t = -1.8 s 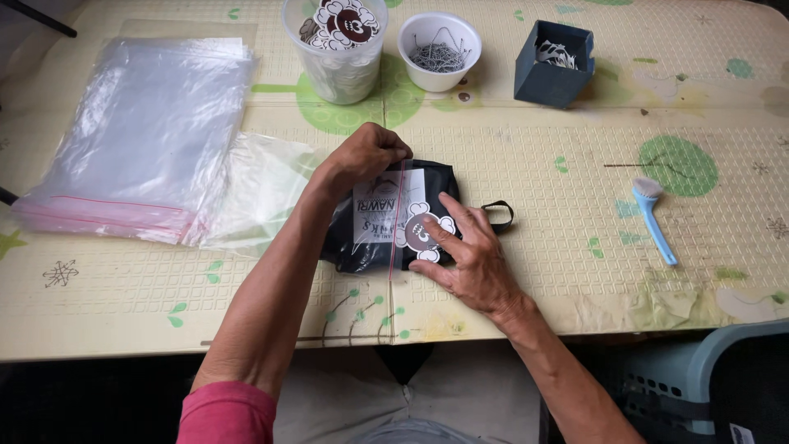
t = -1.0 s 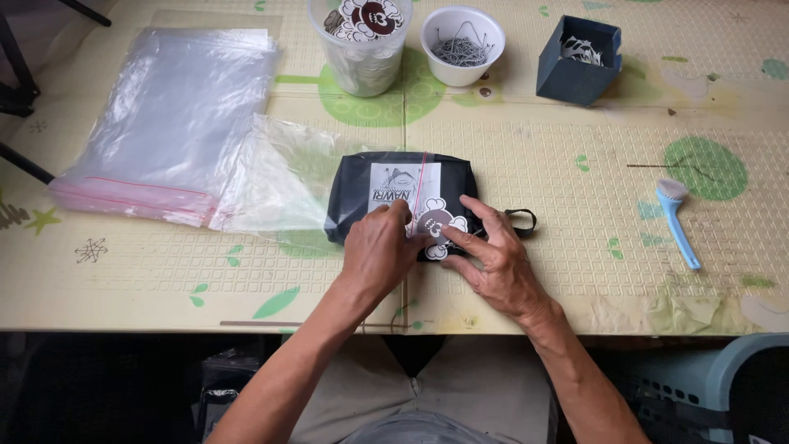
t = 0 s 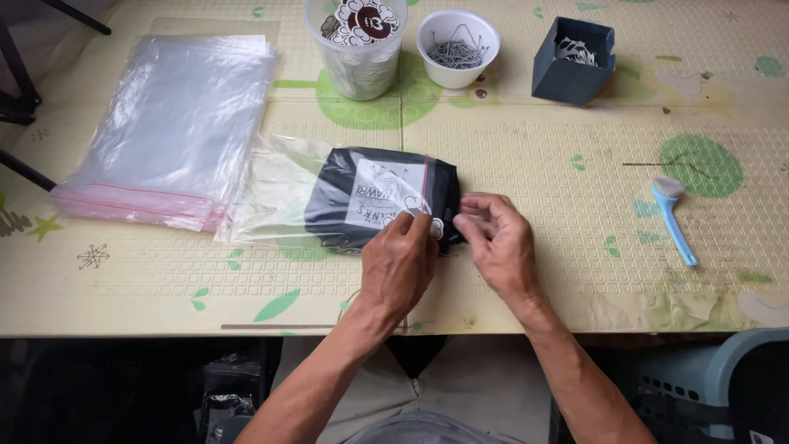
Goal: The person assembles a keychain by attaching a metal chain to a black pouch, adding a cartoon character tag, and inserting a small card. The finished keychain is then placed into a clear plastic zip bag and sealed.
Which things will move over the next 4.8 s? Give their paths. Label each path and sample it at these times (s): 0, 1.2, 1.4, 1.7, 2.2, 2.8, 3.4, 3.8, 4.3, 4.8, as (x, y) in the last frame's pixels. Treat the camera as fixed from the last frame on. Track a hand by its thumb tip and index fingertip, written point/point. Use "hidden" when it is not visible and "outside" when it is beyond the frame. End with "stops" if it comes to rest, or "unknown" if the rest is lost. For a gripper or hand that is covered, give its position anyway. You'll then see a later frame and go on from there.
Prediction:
clear plastic zip bag: (330, 195) (385, 218) (387, 216) (385, 216) (380, 216) (375, 215) (370, 210) stops
black pouch: (383, 201) (409, 220) (410, 219) (408, 219) (364, 215) (355, 216) stops
white thank-you card: (387, 195) (387, 195) (387, 195) (387, 195) (350, 202) (335, 200) (329, 194) stops
cartoon skull-and-bones tag: (420, 220) (443, 241) (443, 241) (443, 241) (397, 238) (384, 237) (380, 234) stops
left hand: (426, 240)/(425, 231) (315, 211)/(282, 203) (289, 212)/(267, 208) (296, 211)/(276, 204) (285, 211)/(269, 204) (291, 219)/(271, 205) stops
right hand: (458, 219)/(463, 200) (481, 201)/(482, 206) (503, 200)/(508, 199) (476, 204)/(485, 204) (451, 205)/(452, 203) (455, 200)/(457, 209) (418, 188)/(426, 187) (394, 201)/(394, 192) (402, 209)/(397, 197) (398, 220)/(398, 198)

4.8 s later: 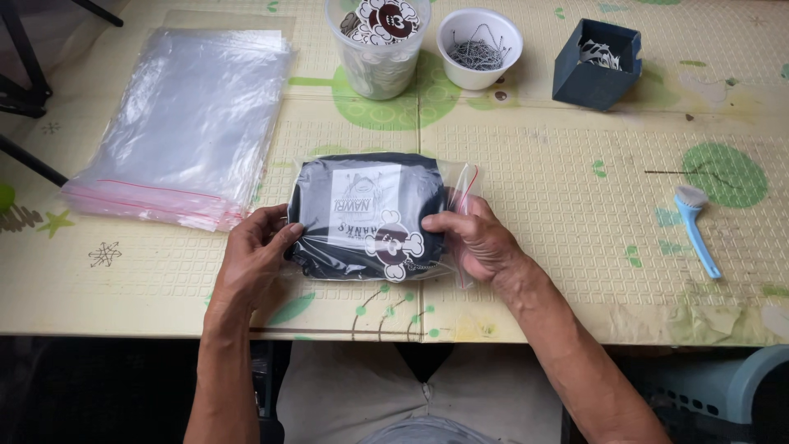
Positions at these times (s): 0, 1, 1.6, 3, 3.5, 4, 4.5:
clear plastic zip bag: (383, 218) (447, 208) (440, 215) (433, 210) (434, 220) stops
black pouch: (369, 218) (433, 207) (422, 215) (412, 211) (415, 217) stops
white thank-you card: (365, 207) (431, 195) (419, 205) stops
cartoon skull-and-bones tag: (393, 244) (464, 237) (451, 243) (459, 237) (457, 238) stops
left hand: (301, 224)/(291, 205) (365, 211)/(356, 185) (359, 218)/(350, 193) (480, 256)/(469, 182) (529, 260)/(513, 198) (527, 276)/(510, 202) (539, 279)/(522, 275)
right hand: (419, 226)/(418, 203) (496, 212)/(489, 195) (473, 217)/(474, 215) (454, 210)/(457, 172) (507, 168)/(514, 162) (512, 174)/(520, 164) (512, 166)/(526, 165)

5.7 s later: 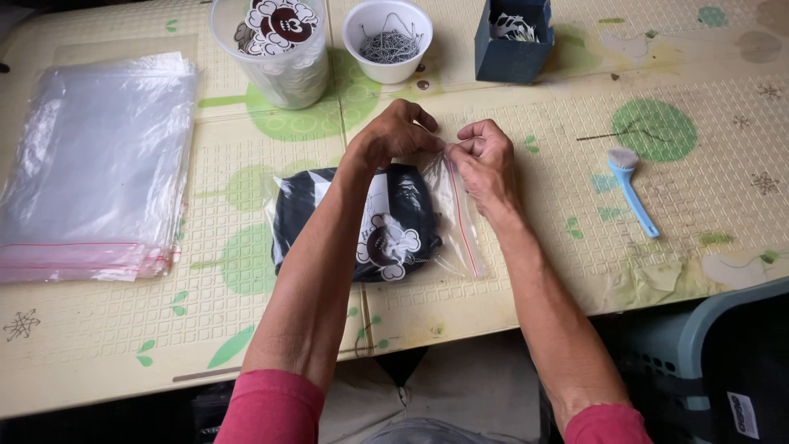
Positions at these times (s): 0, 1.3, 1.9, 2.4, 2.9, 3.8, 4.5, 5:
right hand: (451, 146)/(459, 137) (447, 176)/(464, 167) (449, 189)/(466, 178) (457, 195)/(472, 182) (462, 210)/(472, 196) (467, 226)/(478, 210) (471, 248)/(483, 234) (479, 270)/(489, 255)

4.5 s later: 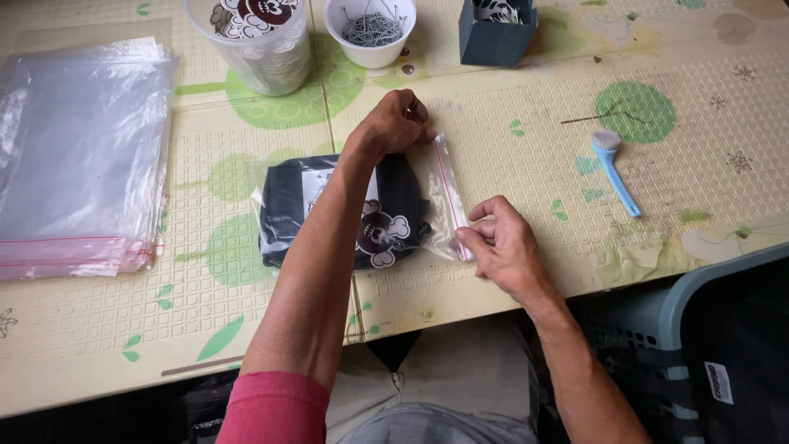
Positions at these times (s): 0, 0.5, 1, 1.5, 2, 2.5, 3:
right hand: (458, 232)/(470, 217) (466, 253)/(476, 238) (471, 155)/(479, 151) (439, 135)/(454, 128) (444, 148)/(458, 136) (461, 222)/(474, 210) (467, 254)/(475, 244)

